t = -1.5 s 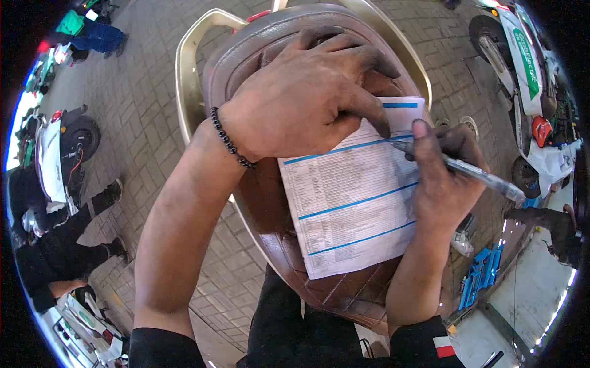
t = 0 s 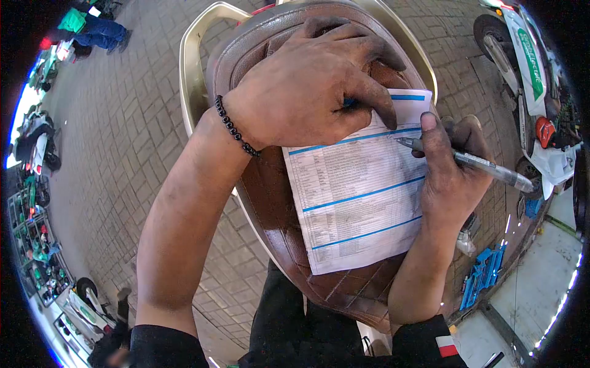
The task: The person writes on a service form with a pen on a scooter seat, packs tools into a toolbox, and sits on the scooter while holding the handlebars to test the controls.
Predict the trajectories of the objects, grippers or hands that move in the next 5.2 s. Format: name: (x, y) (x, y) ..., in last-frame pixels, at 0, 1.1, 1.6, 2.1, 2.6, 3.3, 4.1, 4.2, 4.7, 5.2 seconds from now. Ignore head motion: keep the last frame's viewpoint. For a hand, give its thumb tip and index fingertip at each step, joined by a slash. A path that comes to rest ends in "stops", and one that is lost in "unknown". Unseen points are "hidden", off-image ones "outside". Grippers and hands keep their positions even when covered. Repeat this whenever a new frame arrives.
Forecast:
clear and black pen: (466, 160) (463, 164) (466, 162) (475, 161) (479, 167) (465, 181) (461, 177) (460, 177) (466, 178) (466, 178)
left hand: (359, 110)/(385, 110) (369, 130)/(395, 113) (369, 129)/(395, 115) (369, 129)/(394, 116) (371, 141)/(388, 110) (360, 135)/(383, 115) (368, 141)/(387, 129) (367, 141)/(386, 127) (363, 138)/(388, 128) (360, 136)/(389, 127)
right hand: (422, 118)/(432, 143) (408, 124)/(425, 147) (417, 121)/(434, 149) (442, 119)/(455, 144) (460, 132)/(466, 135) (421, 144)/(447, 165) (404, 145)/(436, 164) (405, 145)/(435, 165) (414, 141)/(438, 162) (405, 147)/(433, 165)

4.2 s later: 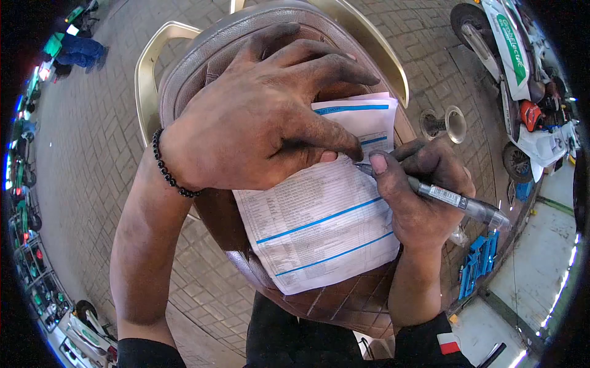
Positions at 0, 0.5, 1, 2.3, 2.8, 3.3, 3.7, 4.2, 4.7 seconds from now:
clear and black pen: (435, 192) (442, 193) (443, 192) (446, 188) (451, 189) (453, 194) (436, 203) stops
left hand: (323, 161)/(345, 141) (318, 158)/(347, 143) (316, 156)/(349, 142) (315, 156)/(346, 144) (315, 157)/(343, 146) (312, 155)/(340, 144) (314, 175)/(347, 140) (314, 148)/(345, 136) (313, 151)/(350, 138)
right hand: (366, 162)/(405, 180) (378, 155)/(409, 176) (369, 161)/(404, 180) (392, 149)/(416, 175) (399, 146)/(420, 174) (407, 146)/(431, 170) (370, 170)/(409, 187) (365, 177)/(404, 186) (365, 170)/(405, 181)

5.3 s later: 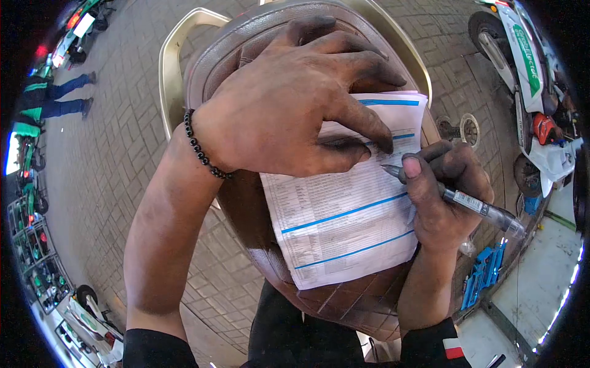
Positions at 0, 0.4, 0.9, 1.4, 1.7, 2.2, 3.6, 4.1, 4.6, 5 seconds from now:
left hand: (343, 145)/(376, 131) (348, 146)/(377, 129) (343, 145)/(376, 131) (340, 143)/(375, 134) (341, 145)/(375, 134) (346, 146)/(377, 130) (348, 159)/(376, 130) (349, 169)/(387, 131) (340, 177)/(378, 130) (351, 182)/(394, 134)

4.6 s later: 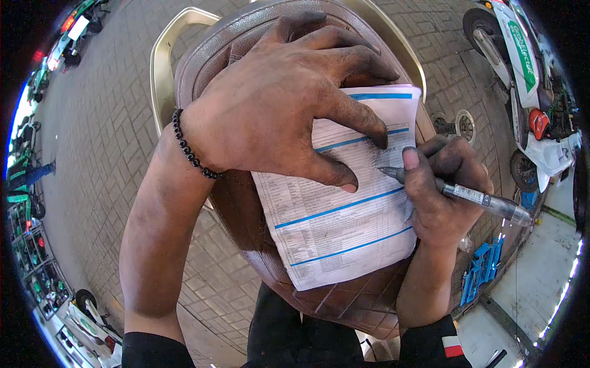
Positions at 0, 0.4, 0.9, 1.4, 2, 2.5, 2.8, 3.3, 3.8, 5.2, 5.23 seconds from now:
clear and black pen: (456, 191) (453, 194) (454, 194) (455, 194) (465, 193) (466, 198) (464, 197) (469, 204) (465, 202) (455, 200) (455, 200)
left hand: (335, 173)/(372, 125) (346, 178)/(388, 128) (339, 164)/(381, 126) (337, 175)/(372, 128) (344, 161)/(381, 123) (362, 190)/(397, 138) (363, 185)/(397, 133) (355, 175)/(384, 120) (357, 175)/(383, 122) (341, 180)/(388, 134) (341, 180)/(388, 134)
right hand: (399, 157)/(430, 177) (395, 165)/(427, 178) (394, 164)/(427, 183) (397, 166)/(428, 184) (409, 159)/(445, 183) (417, 168)/(447, 184) (415, 164)/(446, 184) (423, 174)/(449, 188) (412, 177)/(441, 181) (400, 166)/(433, 187) (400, 166)/(433, 188)

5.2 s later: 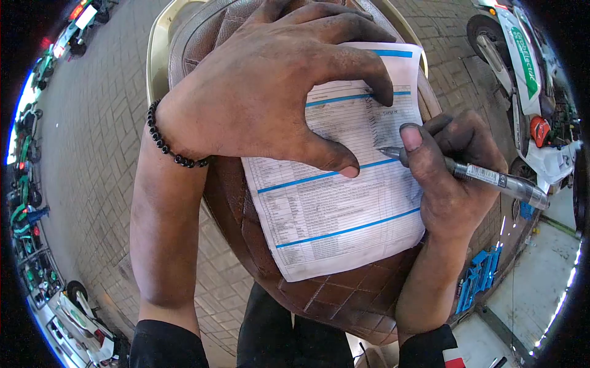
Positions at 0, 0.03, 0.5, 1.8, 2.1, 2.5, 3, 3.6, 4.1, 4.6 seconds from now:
clear and black pen: (465, 171) (464, 171) (466, 169) (466, 172) (469, 172) (476, 169) (487, 196) (471, 201) (461, 198) (465, 198)
left hand: (334, 150)/(386, 95) (335, 150)/(386, 95) (334, 152)/(384, 95) (335, 156)/(385, 93) (338, 156)/(388, 93) (352, 153)/(392, 94) (362, 157)/(389, 90) (360, 143)/(387, 87) (357, 147)/(385, 88) (342, 143)/(385, 93)
right hand: (401, 132)/(439, 158) (401, 132)/(439, 159) (402, 132)/(439, 160) (396, 137)/(438, 164) (400, 139)/(442, 166) (419, 129)/(449, 153) (451, 158)/(475, 153) (416, 165)/(450, 180) (400, 160)/(438, 179) (403, 163)/(439, 176)

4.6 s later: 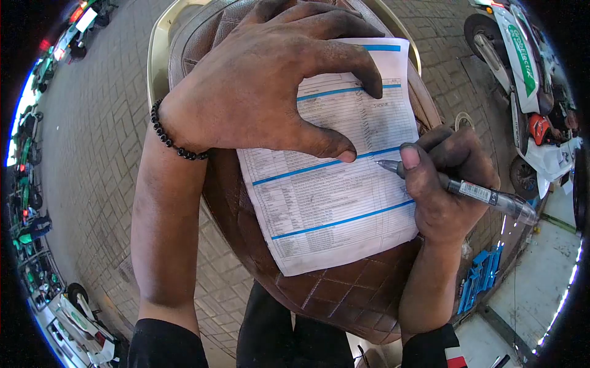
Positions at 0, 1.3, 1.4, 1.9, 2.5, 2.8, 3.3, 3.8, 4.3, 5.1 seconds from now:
clear and black pen: (458, 188) (460, 192) (460, 192) (462, 194) (460, 193) (459, 195) (489, 173) hidden hidden (481, 196)
paper service form with blue stripes: (326, 154) (327, 153) (327, 153) (327, 153) (329, 152) (329, 152) (353, 191) hidden hidden (342, 163)
left hand: (334, 137)/(374, 86) (339, 141)/(376, 85) (339, 142)/(376, 87) (337, 140)/(376, 87) (332, 141)/(371, 86) (333, 142)/(373, 86) (356, 155)/(381, 89) (450, 87)/(447, 67) (339, 49)/(354, 38) (322, 169)/(367, 82)
right hand: (395, 154)/(431, 167) (392, 161)/(431, 172) (392, 163)/(431, 171) (397, 165)/(434, 174) (392, 166)/(426, 171) (389, 166)/(425, 178) (469, 129)/(467, 123) (497, 106)/(485, 96) (484, 137)/(467, 125) (457, 152)/(455, 150)

